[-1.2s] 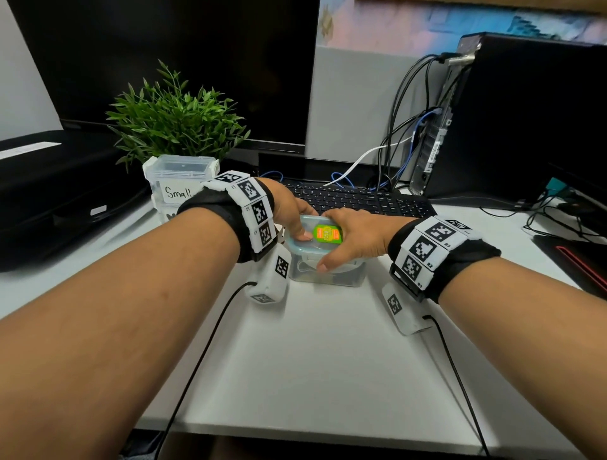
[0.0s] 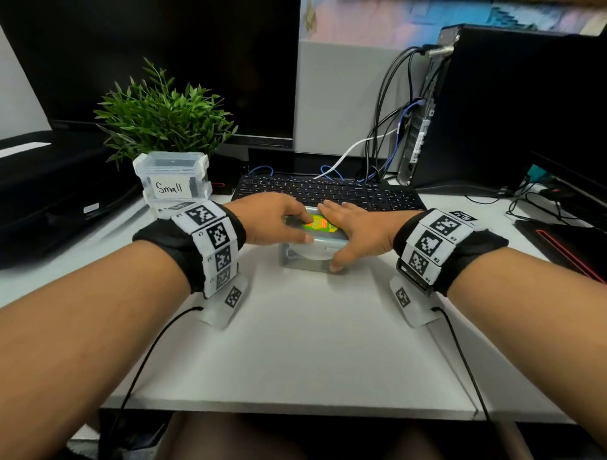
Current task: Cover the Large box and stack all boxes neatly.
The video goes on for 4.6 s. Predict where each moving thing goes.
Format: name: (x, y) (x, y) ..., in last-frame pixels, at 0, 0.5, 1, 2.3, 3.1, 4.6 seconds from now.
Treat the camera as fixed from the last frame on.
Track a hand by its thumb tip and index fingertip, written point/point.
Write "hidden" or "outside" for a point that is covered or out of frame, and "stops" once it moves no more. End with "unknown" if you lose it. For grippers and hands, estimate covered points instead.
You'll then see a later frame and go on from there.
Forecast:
large clear box with stickered lid: (316, 243) (317, 241) (318, 238) (329, 238) (320, 236) (320, 233)
left hand: (310, 239)/(313, 220) (307, 248)/(311, 219) (292, 229)/(301, 214) (331, 253)/(305, 245) (289, 234)/(319, 220) (313, 229)/(311, 214)
right hand: (328, 267)/(321, 202) (324, 255)/(319, 203) (347, 266)/(326, 207) (346, 252)/(328, 218) (347, 237)/(329, 213) (317, 244)/(329, 220)

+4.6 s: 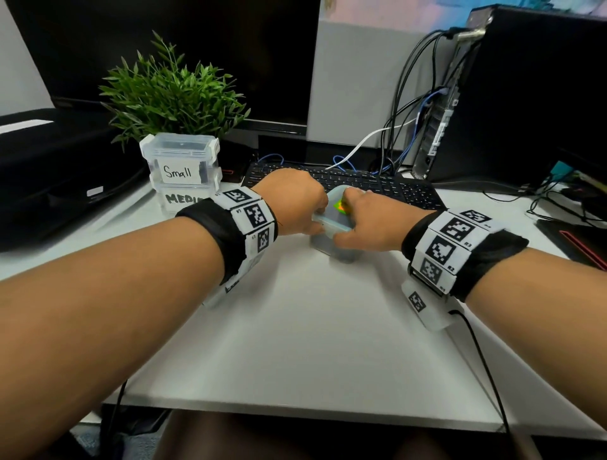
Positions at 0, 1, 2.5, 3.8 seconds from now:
large clear box with stickered lid: (335, 226) (369, 203) (359, 230) (438, 247)
stack of Small and Medium labeled boxes: (184, 183) (187, 185) (393, 155) (473, 181)
left hand: (328, 221)/(325, 206) (174, 161)/(154, 124) (326, 220)/(329, 222) (428, 242)/(397, 220)
right hand: (332, 237)/(344, 212) (216, 204)/(234, 162) (387, 170)/(398, 138) (466, 256)/(476, 233)

